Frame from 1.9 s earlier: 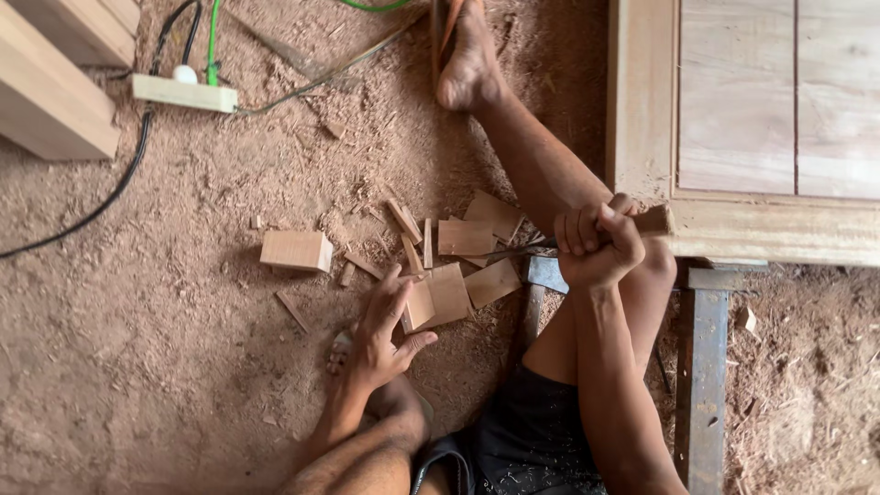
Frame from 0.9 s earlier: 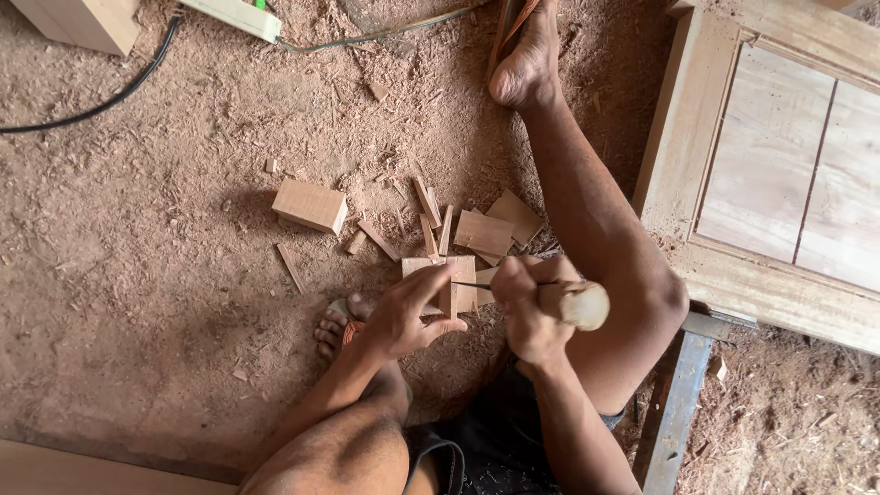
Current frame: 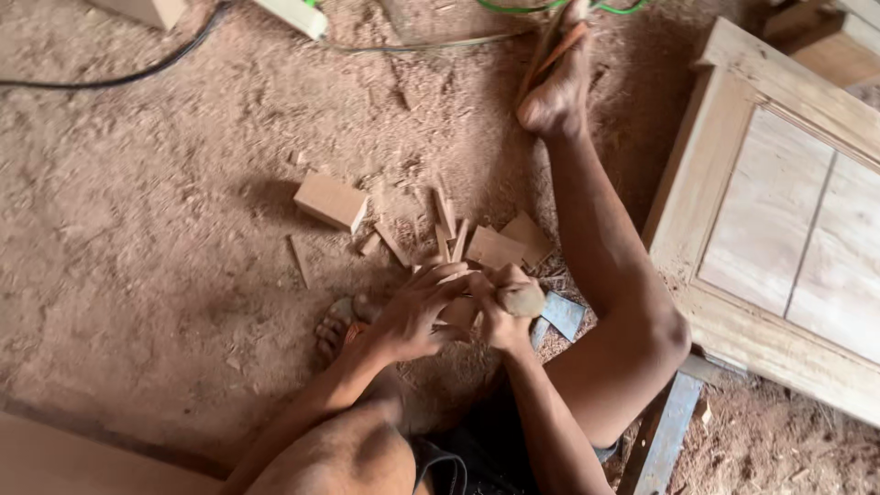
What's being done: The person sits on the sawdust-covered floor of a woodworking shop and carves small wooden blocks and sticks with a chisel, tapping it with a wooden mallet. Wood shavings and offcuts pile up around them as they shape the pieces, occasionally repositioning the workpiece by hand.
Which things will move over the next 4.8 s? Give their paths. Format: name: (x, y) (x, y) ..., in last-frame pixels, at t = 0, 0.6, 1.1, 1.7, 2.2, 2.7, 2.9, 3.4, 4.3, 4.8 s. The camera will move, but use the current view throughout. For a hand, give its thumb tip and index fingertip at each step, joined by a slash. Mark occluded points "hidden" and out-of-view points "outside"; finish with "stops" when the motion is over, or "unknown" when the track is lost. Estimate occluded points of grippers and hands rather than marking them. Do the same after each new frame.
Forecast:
chisel with wooden handle: (506, 297) (535, 286) (569, 320) (565, 324) (556, 320) (547, 341) (521, 316) (501, 316) (499, 290) (500, 284)
small flat wooden piece: (455, 305) (475, 304) (475, 306) (469, 312) (472, 319) (469, 314) (463, 311) hidden hidden hidden
left hand: (464, 335)/(466, 275) (483, 332)/(476, 323) (478, 325)/(456, 319) (480, 337)/(468, 282) (474, 342)/(474, 292) (480, 329)/(485, 283) (479, 324)/(487, 282) (471, 327)/(482, 295) (481, 328)/(486, 306) (486, 334)/(482, 298)
right hand: (473, 270)/(481, 286) (516, 261)/(505, 281) (551, 285)/(554, 313) (547, 293)/(558, 317) (530, 292)/(531, 303) (577, 86)/(584, 96) (607, 12)/(606, 20) (648, 1)/(624, 10) outside (495, 211)/(493, 229)

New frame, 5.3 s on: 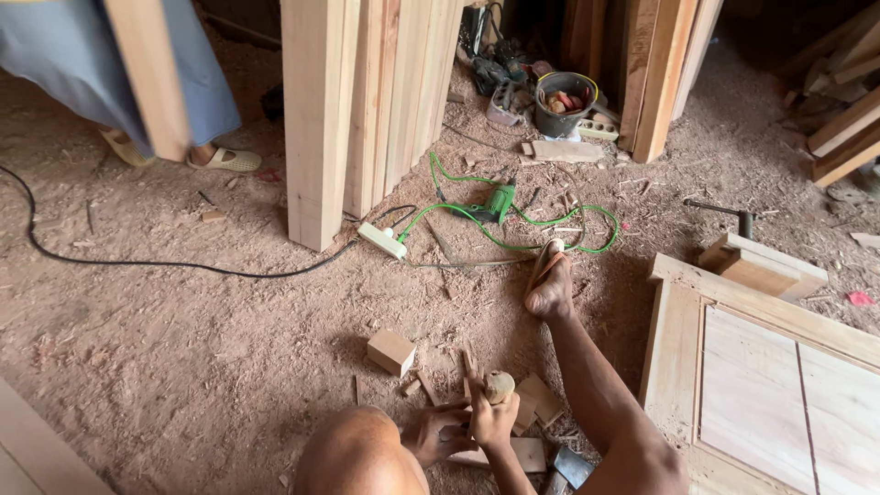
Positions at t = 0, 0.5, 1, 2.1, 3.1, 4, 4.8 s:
chisel with wooden handle: (494, 395) (496, 394) (495, 393) (494, 401) (490, 462) (486, 474) (496, 457)
small flat wooden piece: hidden hidden hidden (441, 455) (446, 404) (432, 369) (432, 334)
thin wooden stick: hidden hidden hidden (455, 426) hidden (446, 371) (446, 371)
left hand: (482, 445)/(482, 421) (479, 444)/(481, 422) (480, 447)/(484, 418) (436, 413)/(437, 389) (451, 411)/(444, 376) (450, 367)/(441, 339) (414, 324)/(428, 301)
right hand: (472, 378)/(474, 400) (557, 228)/(543, 236) (556, 229)/(548, 236) (474, 382)/(467, 388) (468, 433)/(485, 448) (464, 445)/(482, 459) (564, 225)/(556, 232)

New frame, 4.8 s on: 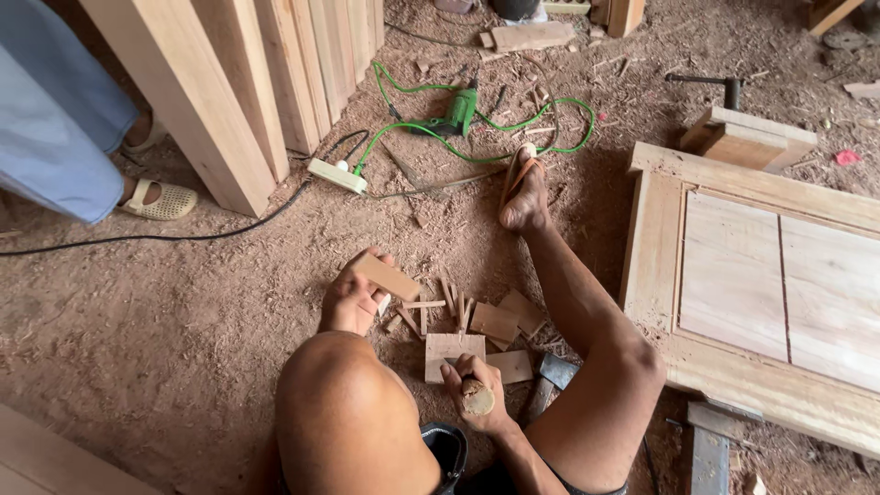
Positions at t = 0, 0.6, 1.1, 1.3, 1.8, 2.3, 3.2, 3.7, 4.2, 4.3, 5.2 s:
chisel with wooden handle: (472, 388) (468, 387) (470, 365) (472, 330) hidden hidden (467, 370) (492, 322) (540, 353) (528, 349) (490, 359)
small flat wooden piece: (386, 276) (334, 251) (327, 272) (340, 257) (467, 321) (394, 262) (301, 186) (408, 306) (456, 359) stops
left hand: (363, 270)/(379, 240) (302, 240)/(343, 216) (294, 258)/(344, 228) (305, 238)/(349, 202) (488, 367)/(504, 319) (605, 402)/(646, 324) (299, 252)/(326, 176) (428, 322)/(430, 286) (459, 381)/(459, 345) (463, 380)/(460, 341) (458, 374)/(458, 337)
right hand: (520, 129)/(513, 138) (524, 115)/(512, 117) (525, 129)/(518, 139) (521, 130)/(515, 139) (519, 136)/(516, 145) (507, 141)/(508, 148) (513, 130)/(518, 139) (512, 223)/(517, 234) (533, 326)/(540, 346) (517, 323)/(524, 344) (466, 338)/(470, 343)

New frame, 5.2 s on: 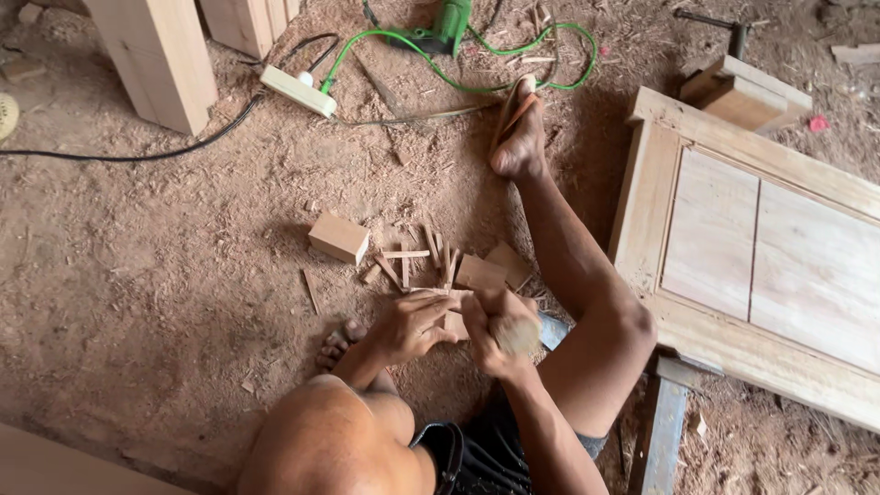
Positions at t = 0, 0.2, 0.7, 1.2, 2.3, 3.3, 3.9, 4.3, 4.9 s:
chisel with wooden handle: (500, 327) (501, 307) (479, 306) (461, 285) stops
left hand: (459, 337)/(459, 299) (459, 333)/(458, 302) (456, 330)/(455, 289) (476, 311)/(467, 279) (448, 264)/(459, 234) (428, 270)/(439, 239) (426, 273)/(437, 241) (425, 270)/(435, 236) (422, 271)/(428, 234)
right hand: (475, 304)/(479, 309) (475, 310)/(469, 292) (452, 253)/(456, 261) (499, 67)/(495, 79) (528, 74)/(515, 78) (515, 65)/(496, 69) (526, 67)/(513, 71) (524, 69)/(515, 75) (532, 65)/(514, 73)

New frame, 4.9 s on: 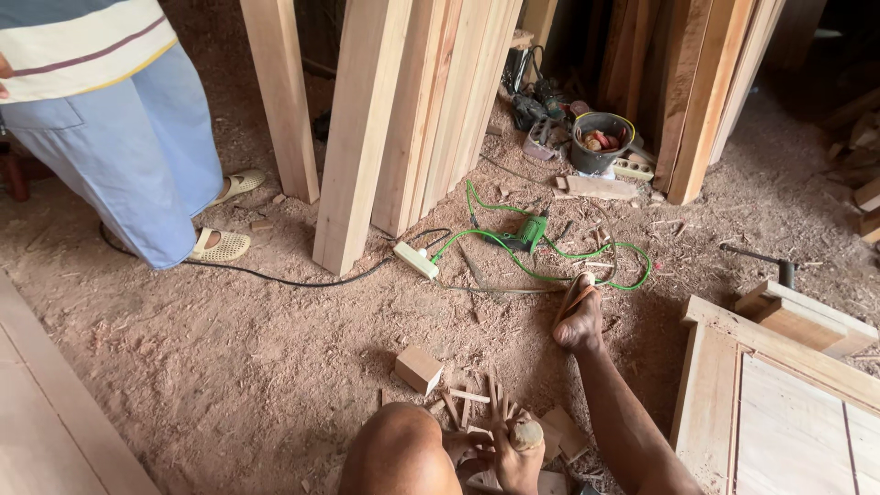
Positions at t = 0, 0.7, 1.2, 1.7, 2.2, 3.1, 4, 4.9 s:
chisel with wooden handle: (521, 435) (520, 440) (523, 421) (524, 427) outside (556, 427) (581, 471) outside
small flat wooden piece: hidden hidden hidden (460, 408) (451, 369) (485, 380) (506, 467) (507, 469)
left hand: (488, 405)/(498, 375) (493, 401)/(509, 383) (508, 396)/(520, 379) (434, 396)/(433, 375) (439, 348)/(447, 331) (471, 351)/(495, 354) (519, 487)/(516, 455) (529, 473)/(530, 449)
right hand: (590, 264)/(578, 269) (590, 261)/(575, 261) (585, 265)/(571, 271) (583, 265)/(572, 267) (586, 273)/(581, 278) (578, 295)/(583, 307) (572, 442)/(576, 464) (533, 449)/(534, 445)

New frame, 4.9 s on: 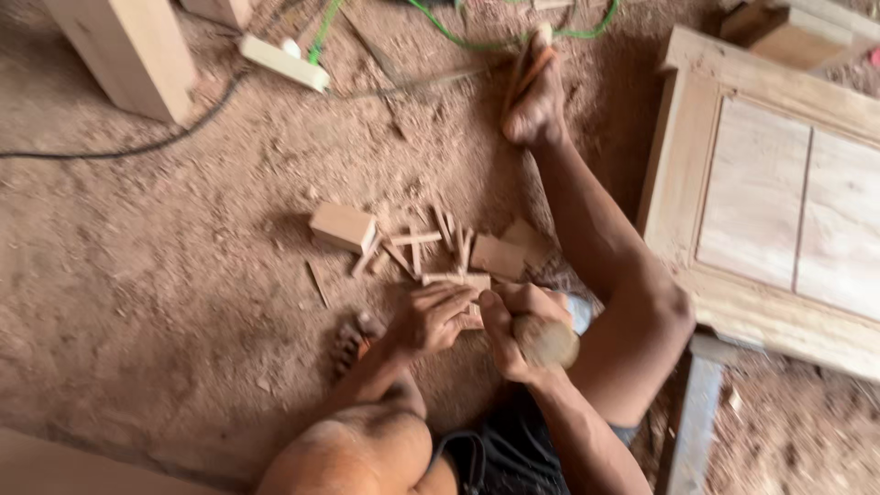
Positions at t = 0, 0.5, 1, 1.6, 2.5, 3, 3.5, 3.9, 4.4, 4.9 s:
chisel with wooden handle: (525, 330) (511, 303) (540, 293) (544, 318) (508, 325) (492, 282) (516, 243) (509, 245) (514, 258) (518, 273)
small flat wooden piece: (467, 313) (464, 312) (427, 281) (457, 304) (462, 313) (435, 274) (411, 240) (428, 279) (497, 345) (439, 300)
left hand: (491, 310)/(490, 286) (483, 311)/(482, 275) (418, 267)/(415, 240) (474, 309)/(469, 287) (477, 296)/(483, 284) (473, 300)/(479, 290) (397, 231)/(401, 215) (405, 272)/(407, 259) (482, 331)/(485, 320) (435, 307)/(432, 296)
right hand: (491, 280)/(492, 275) (482, 278)/(492, 298) (520, 261)/(528, 285) (531, 287)/(540, 310) (485, 300)/(494, 308) (462, 257)/(472, 276) (500, 226)/(502, 243) (491, 226)/(492, 245) (500, 247)/(507, 250) (485, 264)/(492, 275)

